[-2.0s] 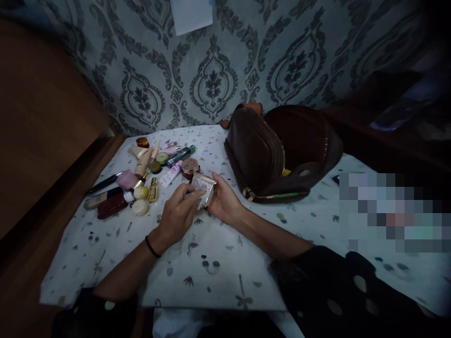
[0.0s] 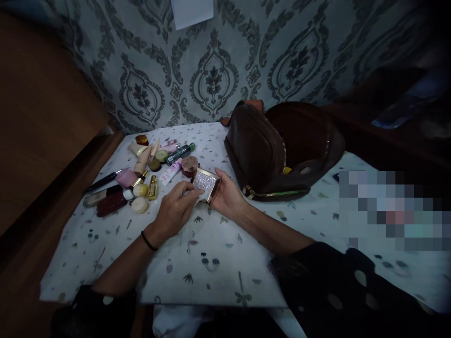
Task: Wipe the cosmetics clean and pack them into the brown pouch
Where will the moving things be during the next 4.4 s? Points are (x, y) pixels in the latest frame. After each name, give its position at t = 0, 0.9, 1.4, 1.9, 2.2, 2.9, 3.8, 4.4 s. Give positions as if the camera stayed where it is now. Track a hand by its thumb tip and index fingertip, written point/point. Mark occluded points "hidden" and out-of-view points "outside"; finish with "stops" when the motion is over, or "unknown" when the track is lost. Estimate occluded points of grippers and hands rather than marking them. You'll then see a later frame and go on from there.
square gold compact: (204, 185) (207, 183) (207, 181) (210, 181) (211, 179) (205, 182) (207, 184) (197, 200)
white wipe: (194, 198) (191, 192) (209, 199) (189, 190) (190, 189) (209, 198) (184, 187) (180, 185)
left hand: (195, 198)/(206, 191) (191, 189)/(194, 183) (202, 203)/(213, 197) (188, 188)/(192, 181) (190, 189)/(194, 181) (203, 202)/(213, 195) (185, 184)/(189, 176) (179, 180)/(181, 174)
right hand: (212, 170)/(198, 169) (216, 168)/(203, 167) (215, 167)/(200, 166) (221, 167)/(207, 165) (222, 167)/(209, 165) (212, 166)/(198, 167) (214, 167)/(202, 167) (196, 213)/(183, 180)

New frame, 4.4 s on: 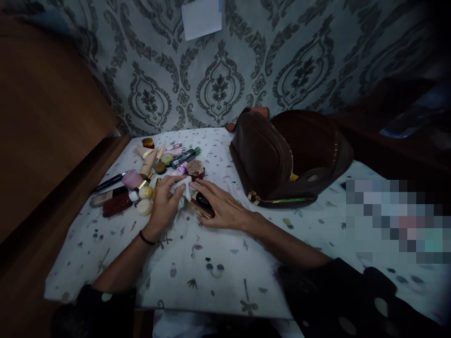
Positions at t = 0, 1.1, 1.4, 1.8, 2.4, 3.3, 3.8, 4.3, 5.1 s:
square gold compact: (202, 204) (197, 193) (198, 194) (197, 197) (195, 198) (197, 195) (199, 198) (199, 191) (197, 193)
white wipe: (185, 189) (183, 188) (186, 189) (193, 190) (189, 191) (189, 190) (197, 194) (201, 205) (184, 208)
left hand: (185, 184)/(186, 178) (183, 185)/(186, 180) (187, 185)/(190, 180) (190, 190)/(198, 180) (184, 188)/(193, 181) (187, 186)/(193, 179) (194, 192)/(205, 184) (197, 202)/(211, 204) (186, 207)/(194, 213)
right hand: (200, 217)/(189, 184) (198, 208)/(200, 167) (198, 209)/(201, 168) (196, 213)/(196, 181) (197, 216)/(200, 184) (195, 211)/(199, 181) (195, 212)/(199, 180) (196, 213)/(199, 179) (199, 210)/(198, 178)

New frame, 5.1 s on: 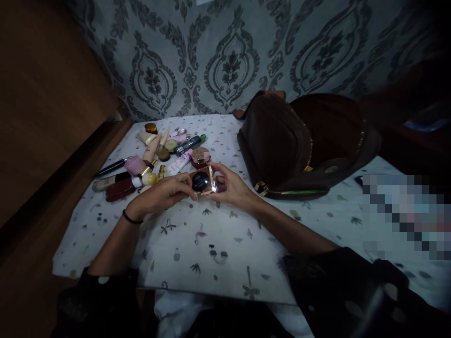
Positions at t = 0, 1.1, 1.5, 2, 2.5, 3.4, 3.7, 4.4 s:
square gold compact: (203, 181) (202, 183) (202, 183) (205, 184) (204, 183) (354, 55) (310, 93) (295, 113)
white wipe: (189, 195) (184, 188) (186, 190) (198, 183) (193, 193) (200, 186) stops
left hand: (191, 194)/(199, 201) (186, 182)/(191, 181) (187, 186)/(191, 186) (200, 178)/(206, 173) (195, 187)/(200, 191) (202, 182)/(203, 180) (201, 184)/(204, 183) (202, 186)/(206, 185)
right hand: (205, 198)/(204, 165) (206, 199)/(205, 166) (206, 200)/(205, 166) (202, 200)/(203, 167) (204, 201)/(204, 167) (359, 68)/(374, 4) (321, 101)/(309, 84) (302, 120)/(293, 110)

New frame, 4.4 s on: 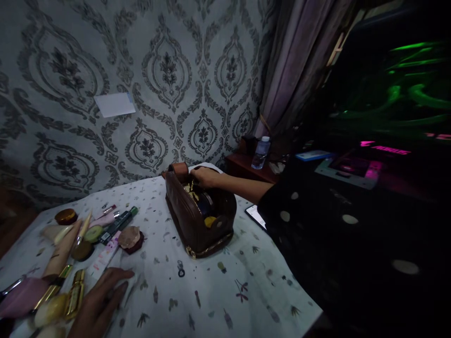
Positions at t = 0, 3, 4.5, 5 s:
square gold compact: (194, 180) (196, 189) stops
left hand: (127, 287)/(135, 277) (190, 196)/(189, 188) (193, 204)/(195, 194) (191, 203)/(197, 191)
right hand: (199, 184)/(193, 178) (205, 203)/(202, 198) (208, 195)/(204, 193) (209, 197)/(204, 194)

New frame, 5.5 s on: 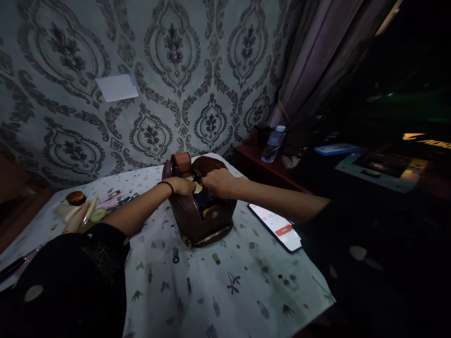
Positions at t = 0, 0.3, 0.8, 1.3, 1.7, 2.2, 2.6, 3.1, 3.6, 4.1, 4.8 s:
left hand: (196, 206)/(189, 199) (201, 211)/(191, 199) (196, 204)/(194, 199) (195, 205)/(203, 195) (197, 205)/(212, 198) (196, 200)/(211, 197) (193, 197)/(208, 195) (193, 184)/(200, 182) (180, 178)/(186, 181) (190, 187)/(188, 182) (192, 188)/(190, 183)
right hand: (209, 193)/(207, 186) (206, 188)/(206, 184) (205, 188)/(204, 182) (209, 190)/(207, 183) (211, 190)/(208, 183) (210, 190)/(207, 183) (207, 182)/(208, 180) (207, 175)/(206, 178) (210, 179)/(209, 184) (205, 176)/(202, 177) (197, 174)/(195, 170)

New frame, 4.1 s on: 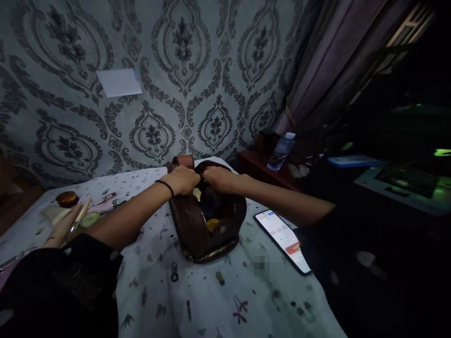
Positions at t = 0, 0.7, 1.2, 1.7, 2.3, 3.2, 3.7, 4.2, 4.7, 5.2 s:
square gold compact: hidden hidden (197, 166) (212, 166) (212, 165) (207, 176) (205, 182) hidden hidden hidden
right hand: (210, 182)/(206, 183) (201, 179)/(199, 175) (202, 172)/(195, 163) (219, 170)/(209, 162) (218, 169)/(210, 161) (217, 184)/(208, 174) (212, 192)/(206, 180) (210, 194)/(207, 188) (211, 194)/(208, 184) (213, 195)/(207, 183)

